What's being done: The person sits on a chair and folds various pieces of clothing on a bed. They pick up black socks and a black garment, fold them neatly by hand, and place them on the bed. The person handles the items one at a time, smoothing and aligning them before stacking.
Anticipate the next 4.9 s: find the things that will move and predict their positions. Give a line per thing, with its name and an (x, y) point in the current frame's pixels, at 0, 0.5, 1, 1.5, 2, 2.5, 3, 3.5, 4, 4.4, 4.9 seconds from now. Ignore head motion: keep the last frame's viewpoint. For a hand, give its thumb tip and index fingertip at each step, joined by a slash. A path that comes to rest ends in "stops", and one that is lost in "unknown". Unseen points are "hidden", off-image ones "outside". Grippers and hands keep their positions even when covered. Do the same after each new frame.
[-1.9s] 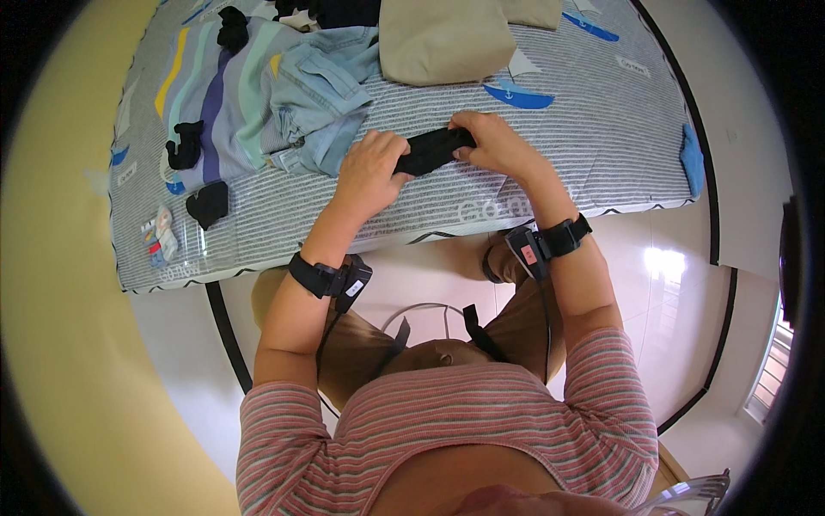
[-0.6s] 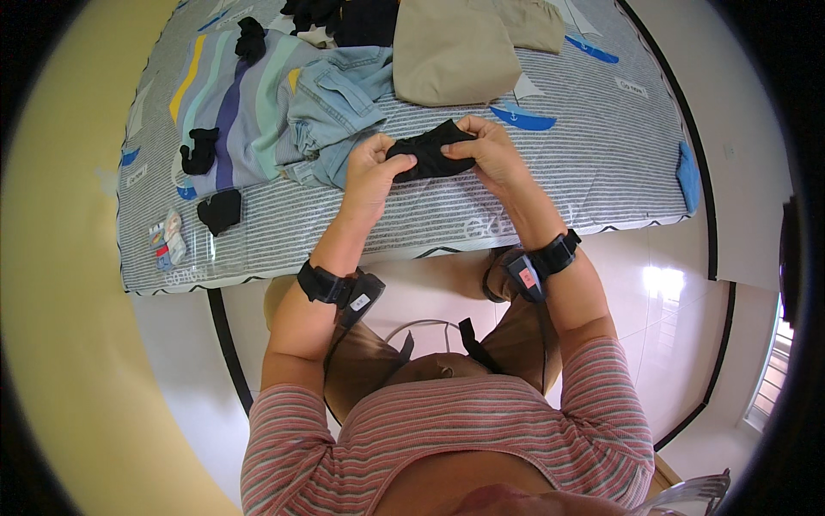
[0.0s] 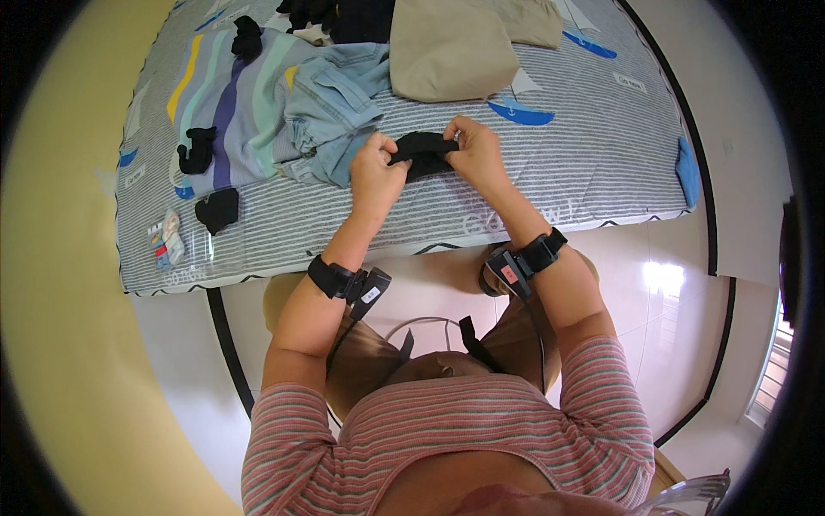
folded black sock: (423, 154) (426, 153) (427, 157) (425, 156) (427, 161) (428, 169) (428, 169) (424, 171) (425, 160) (418, 155) (236, 195)
left hand: (405, 163)/(392, 152) (404, 164)/(396, 143) (401, 170)/(399, 142) (405, 173)/(402, 145) (395, 182)/(394, 148) (404, 192)/(405, 165) (404, 167)/(399, 161) (397, 184)/(407, 155) (409, 151)/(415, 145) (401, 142)/(406, 143) (215, 203)/(217, 185)
right hand: (449, 155)/(450, 141) (453, 158)/(455, 137) (452, 168)/(452, 144) (429, 169)/(452, 146) (455, 168)/(452, 142) (459, 182)/(450, 155) (453, 189)/(454, 160) (459, 178)/(438, 146) (440, 147)/(436, 159) (430, 138)/(423, 148) (349, 192)/(346, 190)

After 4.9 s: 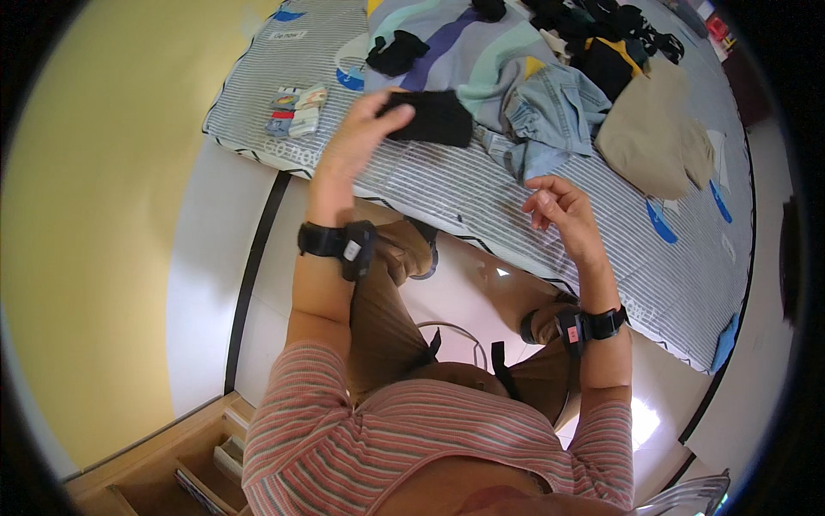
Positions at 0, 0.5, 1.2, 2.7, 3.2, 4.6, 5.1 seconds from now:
folded black sock: (432, 119) (386, 126) (390, 123) (566, 189) (528, 182) (532, 190) (524, 191)
clear plastic organizer box: (393, 148) (393, 148) (364, 153) (500, 233) (490, 233) (493, 230) (499, 231)
left hand: (409, 110)/(417, 96) (361, 109)/(362, 101) (369, 114)/(361, 105) (500, 184)/(501, 174) (480, 191)/(482, 182) (499, 177)/(499, 166) (494, 189)/(496, 172)
right hand: (539, 193)/(527, 187) (511, 191)/(505, 186) (509, 190)/(502, 187) (578, 203)/(585, 197) (536, 229)/(531, 215) (533, 218)/(552, 191) (523, 227)/(550, 172)

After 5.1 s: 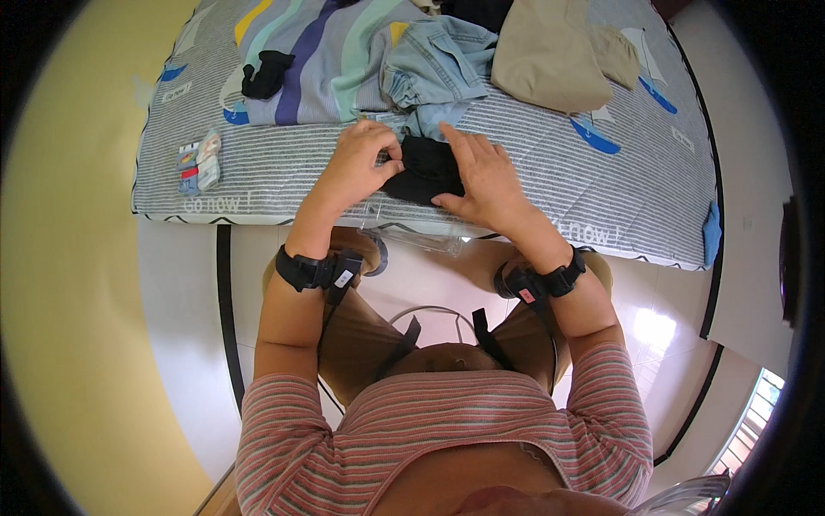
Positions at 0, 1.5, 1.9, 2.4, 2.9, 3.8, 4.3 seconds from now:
folded black sock: (428, 160) (413, 162) (372, 154) (372, 153) (366, 153) (366, 158) (283, 133)
folded black sock: (411, 188) (407, 194) (361, 186) (365, 190) (360, 189) (346, 192) (269, 158)
clear plastic organizer box: (412, 212) (407, 215) (353, 201) (355, 206) (349, 207) (337, 206) (264, 175)
left hand: (398, 170)/(393, 153) (385, 205)/(369, 149) (343, 175)/(328, 140) (353, 168)/(345, 136) (344, 172)/(336, 158) (309, 183)/(304, 172) (240, 143)/(229, 134)
right hand: (441, 197)/(446, 131) (439, 190)/(444, 142) (399, 183)/(401, 148) (405, 169)/(404, 153) (401, 170)/(383, 145) (403, 166)/(413, 141) (409, 165)/(414, 143)

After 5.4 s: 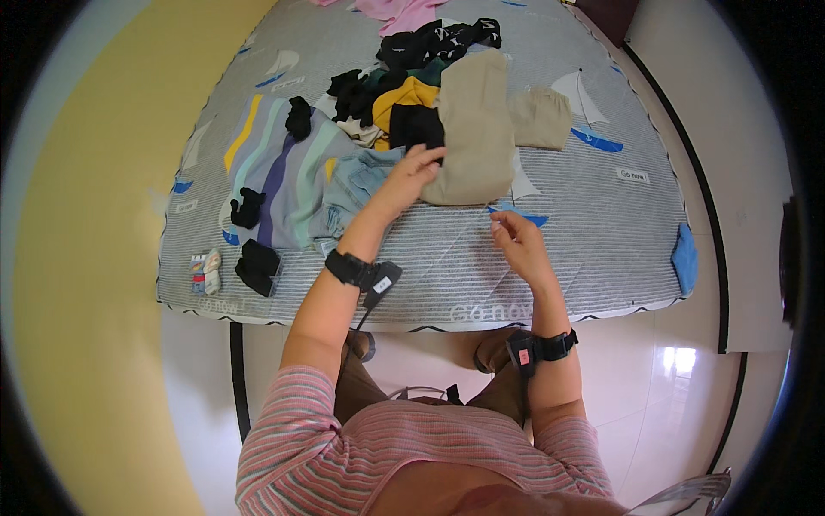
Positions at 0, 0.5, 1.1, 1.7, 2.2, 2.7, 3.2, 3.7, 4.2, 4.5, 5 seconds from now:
long black sock: (415, 126) (460, 188) (556, 208) (577, 211) stops
short black sock: (299, 119) (299, 119) (299, 119) (299, 119) (298, 122) (327, 119) (442, 154) (455, 233) (473, 239) stops
left hand: (433, 169)/(442, 152) (466, 285)/(486, 271) (355, 187)/(355, 172) (306, 155)/(303, 139) (312, 146)/(306, 131) (312, 136)/(314, 133) (398, 177)/(400, 170) (405, 234)/(412, 223) (331, 266)/(345, 261) (264, 347)/(277, 349) (156, 179)/(178, 176)
right hand: (493, 225)/(492, 217) (484, 216)/(476, 209) (606, 208)/(600, 203) (585, 205)/(597, 197) (515, 207)/(512, 201) (486, 213)/(483, 207) (470, 215)/(472, 187) (470, 224)/(471, 216) (515, 312)/(503, 284) (579, 417)/(566, 386) unknown

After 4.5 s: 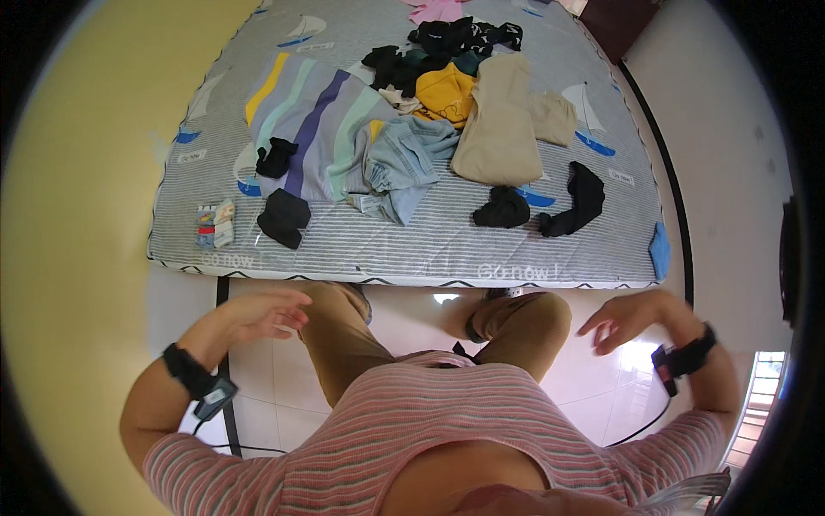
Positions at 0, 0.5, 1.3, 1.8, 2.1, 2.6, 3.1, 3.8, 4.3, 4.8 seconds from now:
black glove: (393, 71) (393, 71) (393, 71) (391, 63) (408, 77) (409, 148) (438, 151) (457, 156) stops
black glove: (379, 58) (379, 58) (379, 58) (379, 58) (379, 58) (379, 58) (379, 58) (379, 58) (382, 58) (382, 81)
left hand: (303, 295)/(313, 298) (241, 88)/(263, 92) (344, 149)/(349, 145) (342, 145)/(348, 141) (349, 140)/(358, 136) (390, 148)/(384, 130) (351, 150)/(340, 147) (355, 158)/(355, 154) (352, 160)/(354, 156) (355, 144)/(359, 137)
right hand: (601, 353)/(584, 333) (680, 30)/(662, 13) (393, 76)/(383, 56) (392, 59)/(389, 59) (422, 70)/(398, 61) (430, 139)/(384, 105) (466, 143)/(452, 140) (404, 76)/(389, 64) (395, 62)/(389, 59) (401, 49)/(394, 49)

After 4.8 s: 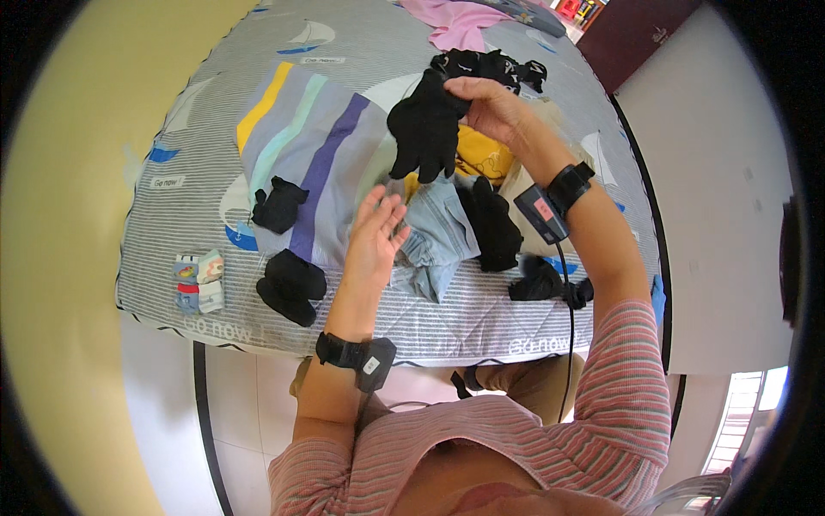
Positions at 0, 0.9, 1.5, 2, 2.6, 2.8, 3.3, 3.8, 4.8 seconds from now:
short black sock: (536, 281) (536, 281) (536, 281) (536, 281) (536, 281) (536, 281) (536, 281) (515, 281) (518, 288)
black glove: (425, 126) (466, 209) (451, 198) (463, 184) (461, 157) (461, 149) (462, 161) stops
beige trousers: (541, 168) (541, 168) (541, 168) (541, 168) (561, 166) (563, 161) (581, 199) stops
light blue denim shorts: (436, 236) (436, 236) (436, 236) (463, 213) (470, 193) (472, 183) (471, 214) stops
left hand: (385, 205)/(384, 191) (439, 261)/(448, 228) (416, 259)/(444, 222) (436, 230)/(461, 201) (429, 209)/(459, 176) (435, 199)/(457, 171) (463, 265)/(464, 210) (499, 295)/(491, 273) (504, 303)/(503, 259)
right hand: (455, 89)/(445, 86) (494, 188)/(495, 169) (550, 238)/(543, 230) (538, 265)/(541, 226) (508, 220)/(520, 183) (501, 206)/(516, 173) (524, 252)/(536, 220) (514, 278)/(517, 263) (524, 274)/(524, 260)

